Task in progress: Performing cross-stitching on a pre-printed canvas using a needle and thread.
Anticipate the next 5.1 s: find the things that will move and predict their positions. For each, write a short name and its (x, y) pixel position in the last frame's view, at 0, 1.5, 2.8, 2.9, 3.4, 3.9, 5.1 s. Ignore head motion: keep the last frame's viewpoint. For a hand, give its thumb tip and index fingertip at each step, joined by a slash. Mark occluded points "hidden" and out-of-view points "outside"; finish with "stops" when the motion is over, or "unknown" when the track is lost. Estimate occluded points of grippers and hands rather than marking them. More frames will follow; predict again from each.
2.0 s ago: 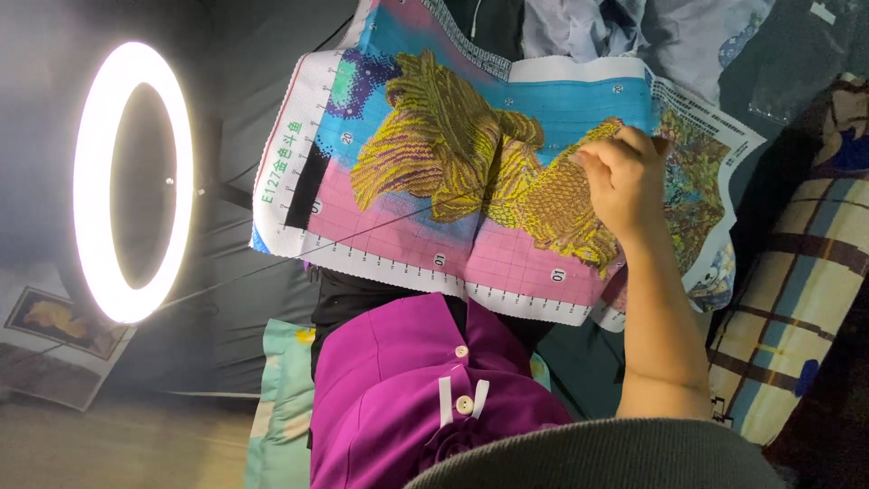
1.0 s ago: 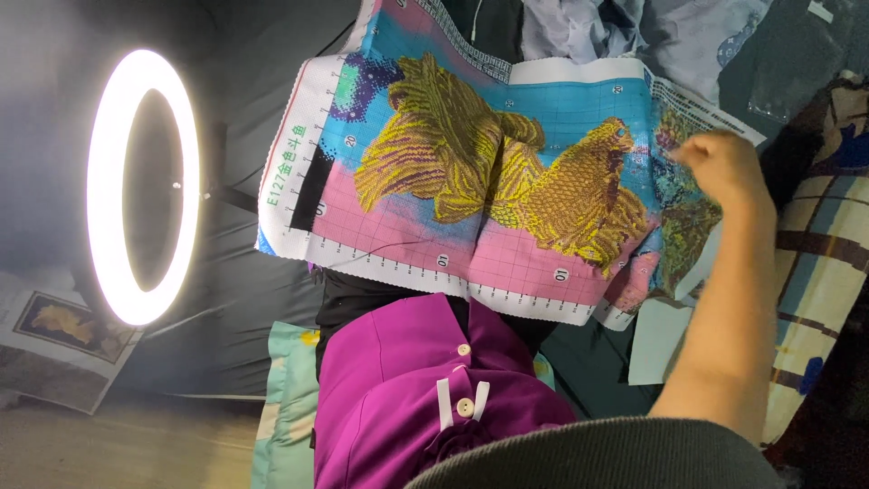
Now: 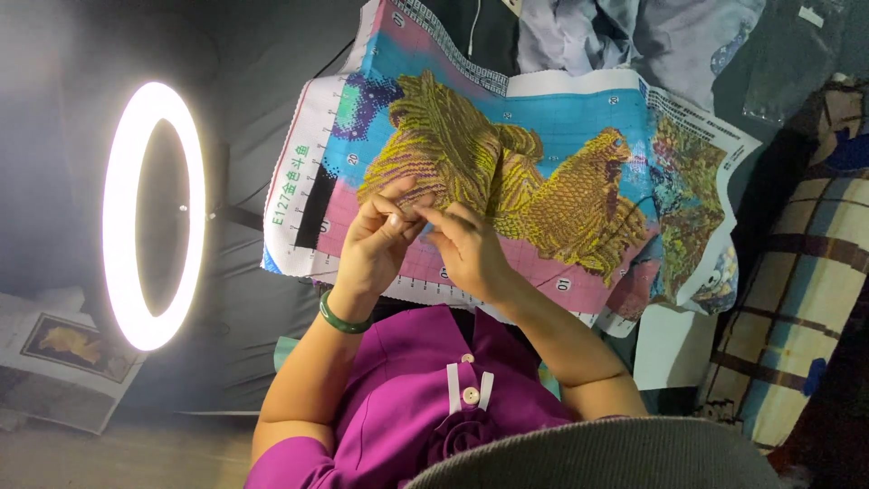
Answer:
needle with dark thread: (415, 217) (442, 246) (438, 247) (439, 246) (428, 244) stops
left hand: (401, 214)/(397, 221) (368, 279)/(375, 253) (431, 237)/(435, 245) (433, 236)/(436, 246) (419, 226)/(417, 230) (417, 228)/(417, 232) (420, 233)/(420, 239)
right hand: (427, 234)/(422, 215) (478, 232)/(461, 224) (443, 252)/(445, 252) (438, 254)/(440, 254) (435, 242)/(437, 248) (425, 249)/(430, 250) (432, 247)/(428, 247)

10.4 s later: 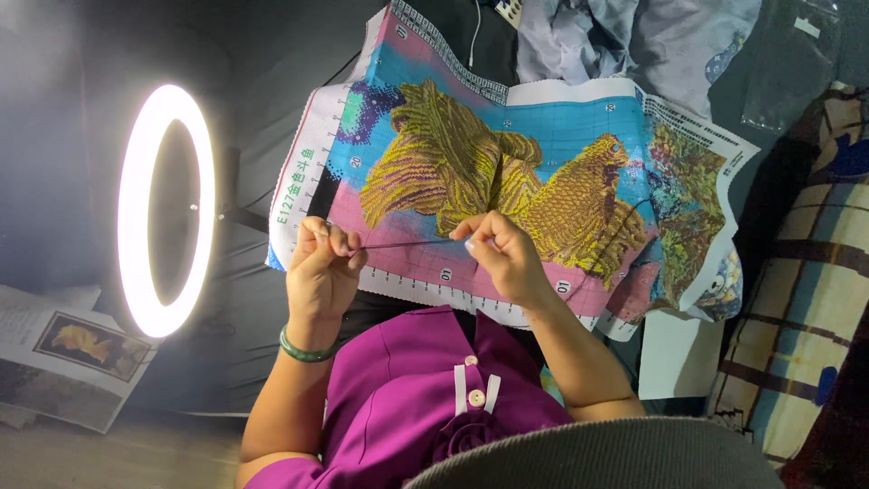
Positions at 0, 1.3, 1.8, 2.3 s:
needle with dark thread: (407, 243) (503, 222) (458, 236) (453, 255)
left hand: (322, 231)/(322, 232) (304, 271)/(294, 277) (267, 336)/(260, 321) (448, 256)/(455, 232)
right hand: (469, 245)/(473, 254) (739, 170)/(761, 171) (543, 203)/(537, 208) (459, 250)/(469, 253)

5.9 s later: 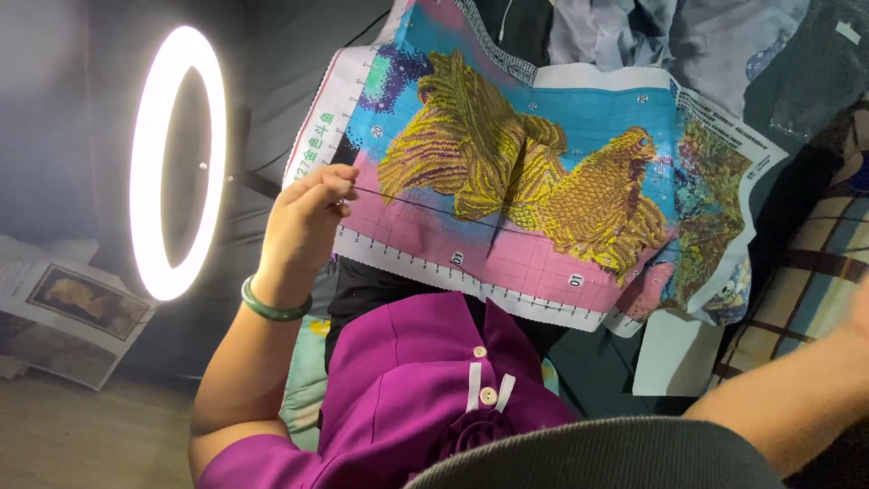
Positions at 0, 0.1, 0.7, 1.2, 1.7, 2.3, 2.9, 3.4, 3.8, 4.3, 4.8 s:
needle with dark thread: (496, 225) (500, 222) (409, 242) (421, 253) (418, 234) (407, 236) (410, 240) (422, 216) (423, 217) (412, 235) (410, 236)
purple thread snips: (326, 248) (326, 248) (326, 248) (326, 248) (340, 236) (322, 243) (396, 229) (449, 245) (429, 257) (429, 248) (453, 222)
left hand: (345, 188)/(352, 185) (347, 190)/(353, 184) (384, 220)/(379, 229) (316, 268)/(310, 277) (351, 249)/(348, 249) (322, 265)/(324, 264) (362, 270)/(358, 272) (361, 233)/(363, 242) (371, 222)/(374, 232) (400, 242)/(403, 253) (417, 258)/(398, 227)

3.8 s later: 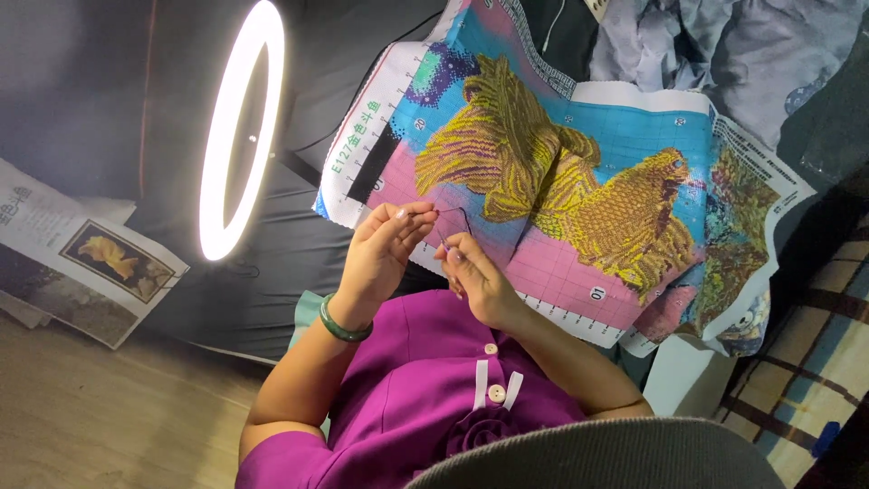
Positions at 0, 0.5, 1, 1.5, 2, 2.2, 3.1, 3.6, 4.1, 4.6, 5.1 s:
needle with dark thread: (456, 213) (444, 230) (441, 231) (443, 230) (440, 230) (439, 230) (450, 244) (447, 243) (447, 245) (450, 244) (452, 230)
purple thread snips: (456, 254) (457, 245) (483, 223) (488, 222) (487, 225) (484, 226) (365, 250) (348, 257) (348, 258) (346, 255) (351, 261)
left hand: (405, 212)/(407, 222) (431, 235)/(432, 246) (447, 253)/(430, 220) (444, 245)/(441, 237) (437, 235)/(442, 240) (435, 237)/(434, 244) (343, 242)/(348, 246) (328, 252)/(332, 254) (328, 256)/(331, 258) (328, 255)/(330, 258) (316, 265)/(308, 251)
right hand: (456, 252)/(439, 257) (433, 237)/(429, 228) (438, 233)/(445, 232) (439, 232)/(444, 230) (437, 234)/(446, 230) (434, 236)/(441, 231) (373, 255)/(375, 253) (357, 264)/(362, 265) (356, 264)/(360, 267) (355, 262)/(358, 266) (354, 268)/(358, 278)

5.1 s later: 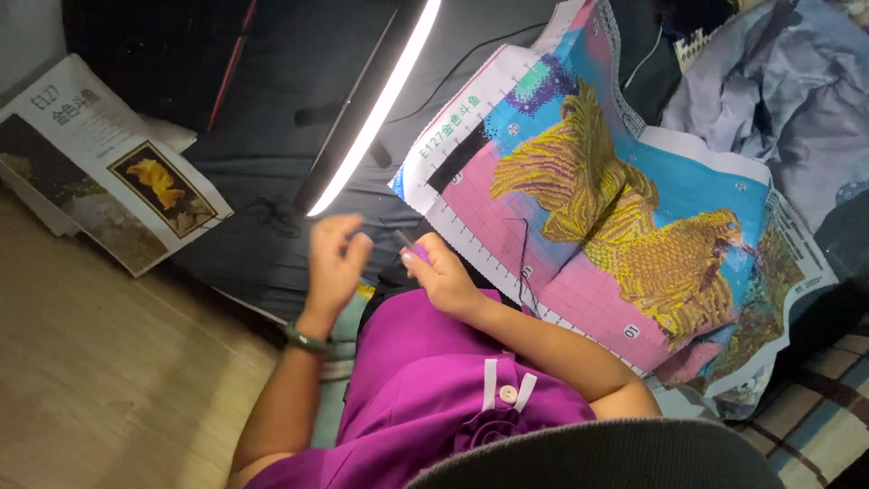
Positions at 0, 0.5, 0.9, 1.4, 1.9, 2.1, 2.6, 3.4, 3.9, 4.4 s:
needle with dark thread: (524, 251) (524, 251) (524, 257) (532, 255) (495, 257) (452, 247) (444, 251) (433, 251) stops
purple thread snips: (414, 249) (336, 246) (329, 244) (319, 242) stops
left hand: (368, 243)/(364, 227) (320, 227)/(335, 234) (337, 235)/(320, 220) (459, 178)/(425, 139) (470, 198)/(457, 188) (451, 213)/(441, 203) (435, 250)/(439, 227) (433, 228)/(434, 226) stops
right hand: (409, 255)/(410, 265) (469, 247)/(469, 245) (507, 215)/(518, 218) (520, 227)/(523, 239) (490, 261)/(487, 254) (447, 256)/(445, 255) (446, 261)/(443, 256) (431, 258)/(433, 256) stops

